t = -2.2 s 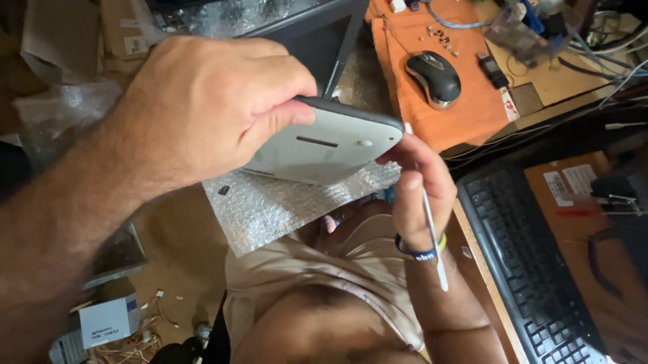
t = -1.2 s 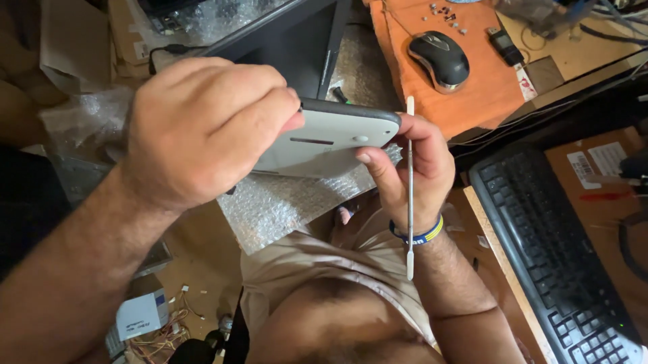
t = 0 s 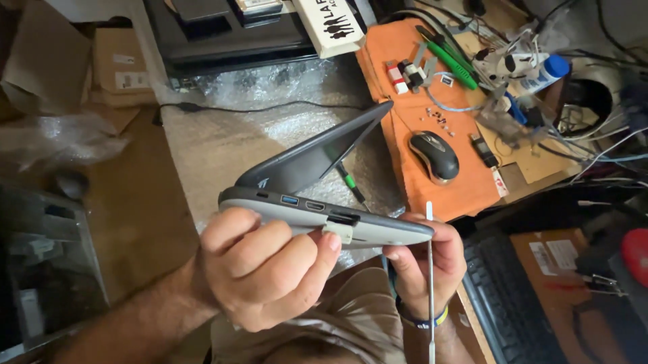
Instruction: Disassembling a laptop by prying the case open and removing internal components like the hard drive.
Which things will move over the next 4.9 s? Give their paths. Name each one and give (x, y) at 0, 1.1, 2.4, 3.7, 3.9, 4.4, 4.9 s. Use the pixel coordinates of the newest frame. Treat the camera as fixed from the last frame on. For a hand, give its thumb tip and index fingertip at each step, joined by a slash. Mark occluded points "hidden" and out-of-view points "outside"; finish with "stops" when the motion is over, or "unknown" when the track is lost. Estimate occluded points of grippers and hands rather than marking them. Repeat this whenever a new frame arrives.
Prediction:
small dark grey laptop: (309, 187) (320, 182) (307, 183) (368, 167) (344, 167) (337, 168) (338, 169)
light grey laptop bottom cover: (319, 224) (343, 232) (311, 228) (415, 247) (400, 245) stops
metal pry tool: (430, 281) (434, 283) (454, 299) (471, 315) (453, 308) (452, 312) (440, 324)
left hand: (326, 238)/(335, 241) (348, 208)/(353, 216) (311, 285)/(310, 280) (446, 252)/(421, 210) (417, 229)/(403, 220) (416, 226)/(394, 223) (417, 222)/(395, 229)
right hand: (390, 251)/(414, 229) (391, 251)/(412, 230) (424, 258)/(432, 251) (425, 269)/(435, 264) (419, 273)/(433, 269) (415, 270)/(430, 268) (416, 266)/(424, 269)

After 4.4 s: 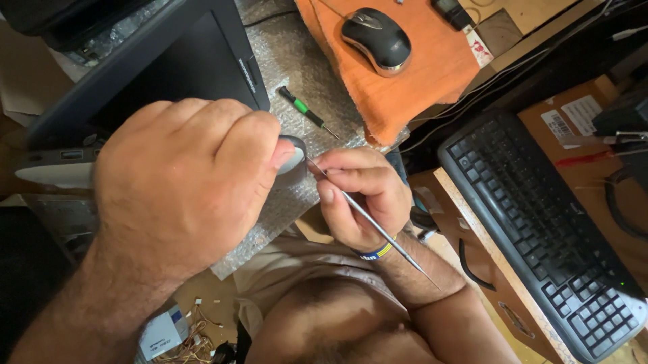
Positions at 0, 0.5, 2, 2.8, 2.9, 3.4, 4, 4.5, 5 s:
small dark grey laptop: (172, 89) (173, 90) (179, 94) (188, 93) (184, 96) (159, 103) (139, 115) (140, 114) (135, 109)
light grey laptop bottom cover: (291, 162) (295, 160) (293, 175) (294, 176) (293, 176) (109, 175) (87, 183) (101, 181) (115, 179)
metal pry tool: (373, 222) (350, 240) (391, 109) (368, 98) (391, 112) (391, 141) (433, 178) (367, 107) (376, 182)
left hand: (295, 132)/(259, 136) (298, 127)/(262, 144) (281, 134)/(237, 169) (285, 135)/(234, 173) (283, 138)/(240, 172) (280, 182)/(263, 153) (251, 187)/(260, 156) (260, 183)/(266, 156) (261, 197)/(271, 153)
right hand: (323, 185)/(335, 179) (315, 180)/(322, 182) (333, 144)/(336, 145) (324, 140)/(335, 146) (325, 147)/(334, 149) (336, 151)/(335, 160) (323, 158)/(330, 158) (330, 126)/(331, 133) (338, 165)/(328, 163)

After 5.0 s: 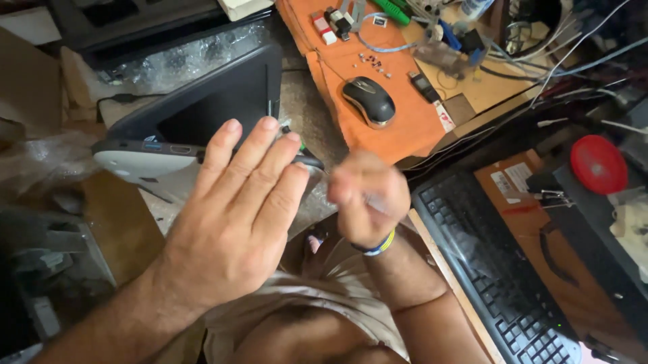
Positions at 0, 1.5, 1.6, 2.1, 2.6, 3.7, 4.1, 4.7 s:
small dark grey laptop: (202, 126) (168, 126) (165, 127) (179, 125) (198, 118) (174, 115) (160, 118) (149, 124)
light grey laptop bottom cover: (180, 175) (133, 182) (131, 183) (149, 175) (161, 171) (135, 171) (96, 166) (89, 172)
metal pry tool: (375, 202) (398, 225) (402, 224) (389, 222) (351, 224) (398, 188) (345, 263) (351, 255)
left hand: (293, 200)/(301, 171) (249, 178)/(252, 166) (244, 172)/(255, 166) (269, 166)/(281, 174) (302, 168)/(285, 162) (265, 194)/(256, 152) (236, 174)/(231, 150) (219, 160)/(223, 149)
right hand: (348, 187)/(338, 186) (322, 178)/(328, 167) (330, 178)/(337, 169) (343, 187)/(345, 180) (328, 192)/(334, 179) (319, 171)/(322, 161) (296, 186)/(308, 173) (303, 181)/(315, 170)

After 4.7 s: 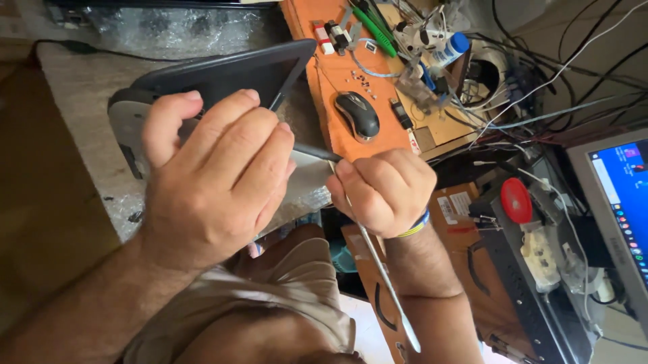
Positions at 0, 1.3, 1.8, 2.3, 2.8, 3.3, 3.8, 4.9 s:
small dark grey laptop: (218, 93) (215, 106) (212, 104) (216, 102) (208, 107) (207, 108) (246, 91) (225, 103)
light grey laptop bottom cover: (137, 131) (200, 154) (202, 157) (206, 154) (200, 162) (196, 164) (273, 184) (242, 192)
metal pry tool: (373, 253) (438, 203) (442, 133) (416, 110) (379, 270) (374, 255) (383, 247) (393, 245)
left hand: (285, 145)/(285, 135) (269, 132)/(280, 141) (271, 144)/(280, 145) (271, 150)/(282, 144) (261, 158)/(276, 151) (263, 158)/(276, 148) (283, 152)/(269, 127) (228, 129)/(250, 130)
right hand: (331, 180)/(345, 171) (359, 171)/(348, 160) (357, 149)/(361, 160) (350, 143)/(355, 151) (316, 178)/(333, 170) (325, 185)/(334, 169) (332, 184)/(335, 167) (326, 168)/(326, 165)

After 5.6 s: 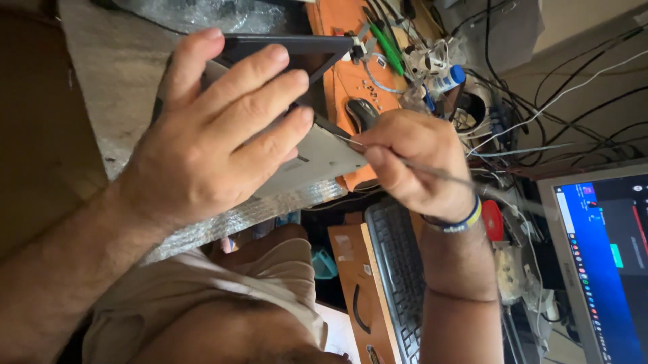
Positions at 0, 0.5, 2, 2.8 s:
small dark grey laptop: (273, 86) (288, 81) (307, 127) (314, 128)
metal pry tool: (440, 174) (440, 181) (347, 246) (326, 249)
left hand: (307, 130)/(300, 123) (296, 149)/(292, 134) (294, 115)/(252, 126) (303, 117)/(263, 140)
right hand: (371, 150)/(360, 148) (371, 152)/(360, 150) (342, 222)/(334, 194) (323, 208)/(327, 194)

